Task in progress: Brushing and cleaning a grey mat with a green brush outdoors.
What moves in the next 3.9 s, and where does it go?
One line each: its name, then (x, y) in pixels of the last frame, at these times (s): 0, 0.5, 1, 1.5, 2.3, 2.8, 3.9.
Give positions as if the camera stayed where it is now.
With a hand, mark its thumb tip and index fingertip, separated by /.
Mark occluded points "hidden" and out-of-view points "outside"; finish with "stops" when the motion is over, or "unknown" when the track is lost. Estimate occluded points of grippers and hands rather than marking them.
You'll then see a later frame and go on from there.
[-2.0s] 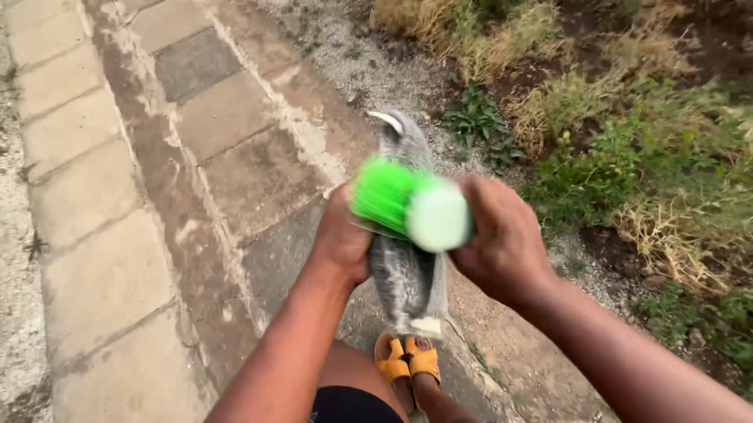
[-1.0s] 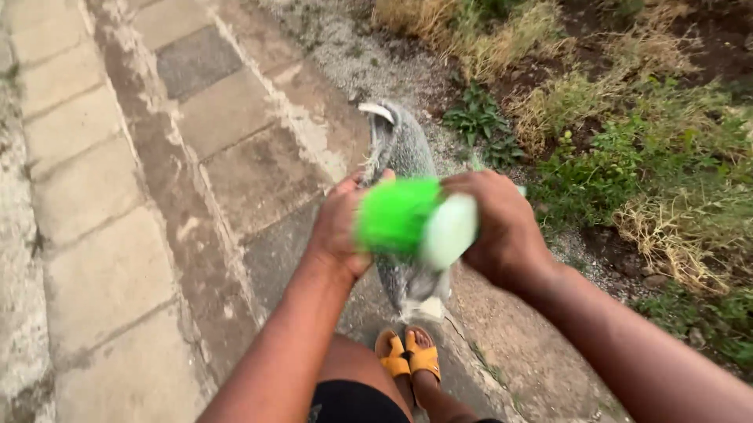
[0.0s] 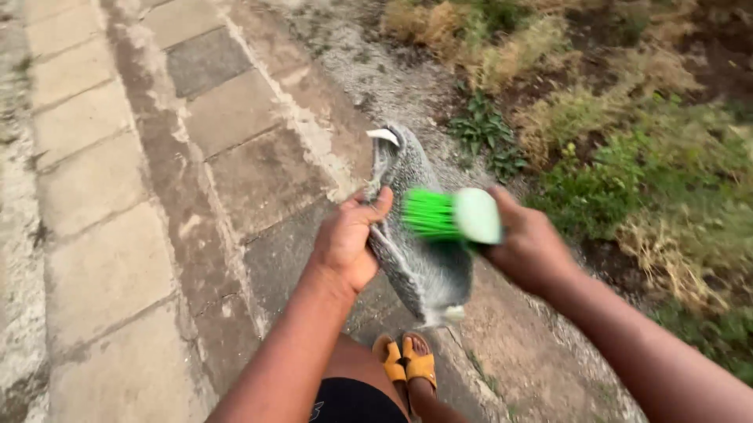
grey mat with pale woven backing: (414, 241) (409, 228) (396, 271) (421, 265) (424, 285) (418, 201) (402, 249)
green hand brush: (453, 216) (468, 222) (456, 258) (458, 222) (414, 221) (433, 244) (442, 191)
left hand: (385, 190)/(395, 182) (384, 190)/(390, 181) (418, 223)/(428, 211) (368, 261)/(370, 238) (462, 282)/(443, 233) (443, 306)/(440, 235) (393, 233)/(400, 216)
right hand: (465, 244)/(476, 194) (478, 244)/(493, 205) (471, 272)/(434, 231) (465, 253)/(458, 217) (428, 262)/(421, 214) (453, 276)/(421, 234) (457, 213)/(463, 179)

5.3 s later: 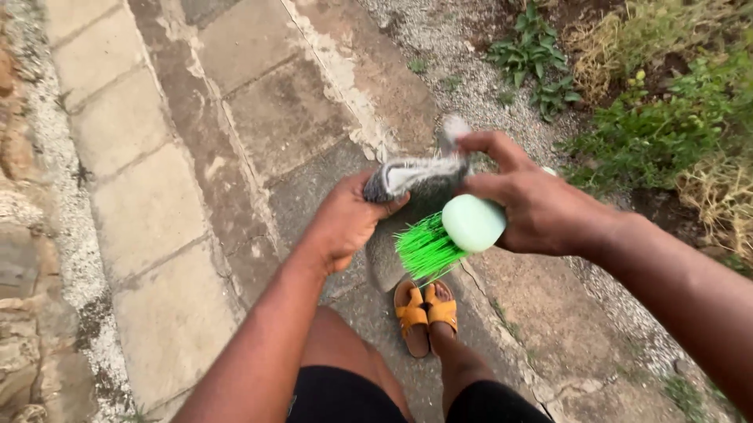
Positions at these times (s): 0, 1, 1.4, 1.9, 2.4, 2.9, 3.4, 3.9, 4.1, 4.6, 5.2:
grey mat with pale woven backing: (412, 209) (370, 161) (362, 202) (357, 222) (341, 249) (340, 239) (347, 232) (337, 233) (342, 248) (340, 205) (377, 288)
green hand brush: (453, 235) (416, 194) (445, 179) (445, 176) (405, 191) (393, 203) (416, 226) (438, 203) (449, 192) (435, 202) (425, 227)
left hand: (412, 200)/(413, 181) (360, 196)/(352, 178) (333, 199)/(323, 183) (323, 216)/(313, 197) (302, 220)/(291, 171) (352, 203)/(353, 182) (314, 193)/(326, 172) (260, 204)/(267, 196) (280, 240)/(272, 229) (287, 185)/(328, 199) (369, 197)/(371, 185)
right hand: (470, 238)/(458, 212) (431, 230)/(409, 181) (440, 200)/(410, 162) (438, 160)/(415, 145) (397, 180)/(374, 163) (387, 202)/(364, 189) (414, 203)/(394, 193) (440, 181)/(427, 167) (451, 173)/(436, 156) (432, 188)/(413, 168) (425, 211)/(403, 192)

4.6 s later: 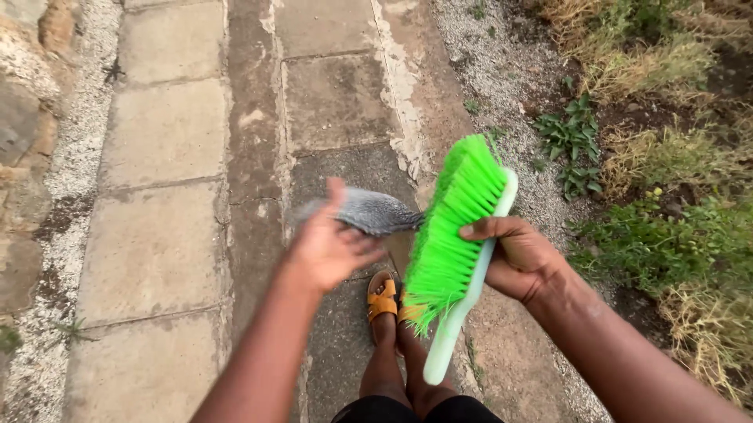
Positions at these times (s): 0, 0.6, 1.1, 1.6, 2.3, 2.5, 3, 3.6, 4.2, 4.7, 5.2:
grey mat with pale woven backing: (374, 217) (385, 304) (393, 274) (386, 266) (402, 252) (417, 273) (405, 288) (387, 300) (380, 279) (381, 257) (397, 237)
green hand brush: (461, 244) (447, 264) (465, 265) (470, 269) (467, 249) (484, 260) (475, 265) (471, 272) (491, 297) (427, 276) (411, 307)
left hand: (334, 184)/(359, 207) (405, 220)/(409, 210) (393, 202)/(395, 184) (344, 234)/(348, 222) (433, 252)/(418, 200) (443, 265)/(416, 207) (396, 253)/(414, 211) (385, 263)/(403, 188) (366, 252)/(429, 219) (383, 219)/(412, 231) (388, 198)/(396, 223)
right hand: (465, 232)/(449, 207) (454, 250)/(434, 226) (473, 248)/(455, 232) (470, 252)/(458, 238) (478, 232)/(448, 207) (502, 240)/(441, 187) (495, 246)/(450, 215) (480, 261)/(448, 230) (499, 306)/(433, 216) (457, 304)/(426, 257) (437, 314)/(406, 274)

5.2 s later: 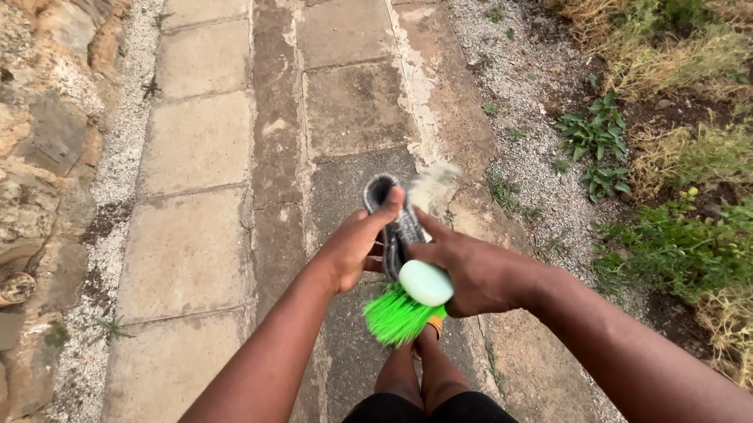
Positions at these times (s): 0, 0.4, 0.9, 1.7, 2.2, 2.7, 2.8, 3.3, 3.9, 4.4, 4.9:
grey mat with pale woven backing: (397, 235) (395, 234) (385, 234) (426, 239) (386, 252) (375, 255) (363, 250) (373, 235) (386, 239) (368, 231) (366, 262)
green hand brush: (409, 302) (401, 312) (424, 253) (487, 213) (484, 210) (540, 163) (562, 166) (483, 195) (476, 197) (494, 206) (419, 242)
left hand: (387, 197)/(398, 222) (395, 226)/(381, 223) (393, 229)/(399, 219) (359, 239)/(330, 171) (377, 247)/(380, 230) (346, 220)/(350, 218) (340, 215)/(340, 217) (336, 198)/(354, 204) (342, 204)/(357, 200) (363, 213)/(353, 198) (384, 239)/(385, 222)
right hand: (435, 309)/(405, 270) (435, 322)/(386, 288) (448, 277)/(425, 237) (498, 230)/(472, 186) (487, 197)/(479, 176) (558, 166)/(537, 169) (572, 153)/(551, 156) (487, 194)/(466, 196) (474, 196)/(459, 194) (478, 199)/(481, 192) (445, 273)/(413, 191)

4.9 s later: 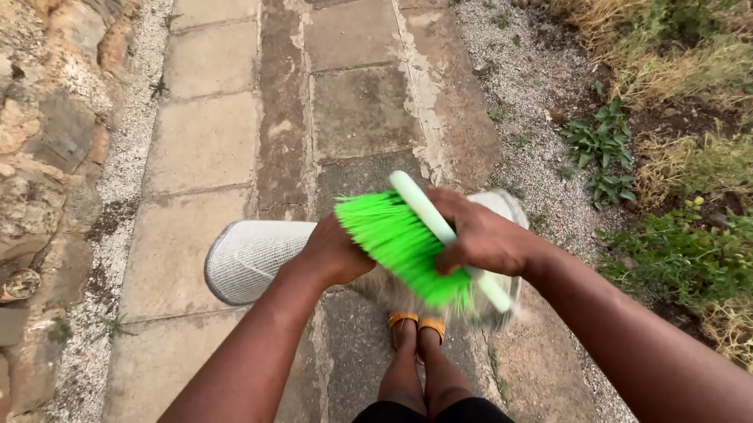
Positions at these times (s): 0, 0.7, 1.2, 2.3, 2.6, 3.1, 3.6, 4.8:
grey mat with pale woven backing: (365, 264) (413, 224) (361, 214) (376, 227) (375, 238) (372, 217) (381, 216) (378, 204)
green hand brush: (418, 244) (436, 259) (433, 245) (428, 220) (439, 226) (443, 195) (455, 196) (487, 197)
left hand: (382, 242)/(383, 225) (351, 210)/(365, 223) (350, 223)/(352, 218) (335, 218)/(362, 209) (340, 219)/(364, 209) (368, 216)/(377, 208) (373, 211)/(373, 191) (356, 195)/(363, 178)
right hand: (443, 276)/(412, 194) (448, 269)/(424, 237) (456, 272)/(443, 231) (429, 237)/(418, 206) (443, 234)/(426, 208) (423, 201)/(467, 152) (448, 209)/(463, 137) (479, 184)/(497, 183)

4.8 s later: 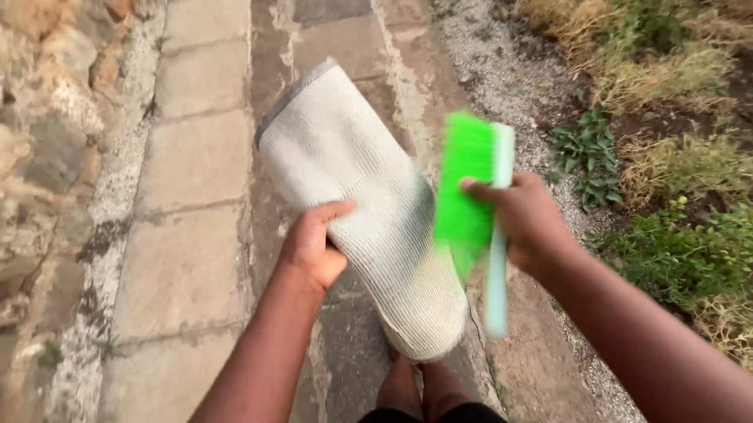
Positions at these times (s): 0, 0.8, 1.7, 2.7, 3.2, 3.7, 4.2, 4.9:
grey mat with pale woven backing: (371, 211) (376, 223) (349, 234) (345, 235) (356, 234) (357, 235) (356, 225) (364, 204)
green hand brush: (476, 202) (437, 139) (362, 196) (378, 205) (359, 175) (409, 174) (365, 153) (465, 140)
left hand: (349, 203)/(356, 187) (359, 195)/(357, 184) (329, 199)/(319, 182) (333, 196)/(331, 186) (329, 198)/(330, 189) (330, 204)/(327, 185) (330, 195)/(331, 181) (341, 185)/(346, 170)
right hand: (467, 189)/(486, 189) (441, 183)/(471, 137) (411, 269)/(432, 220) (417, 273)/(417, 266) (399, 245)/(418, 224) (429, 227)/(447, 223) (417, 221)/(433, 208) (476, 189)/(494, 203)

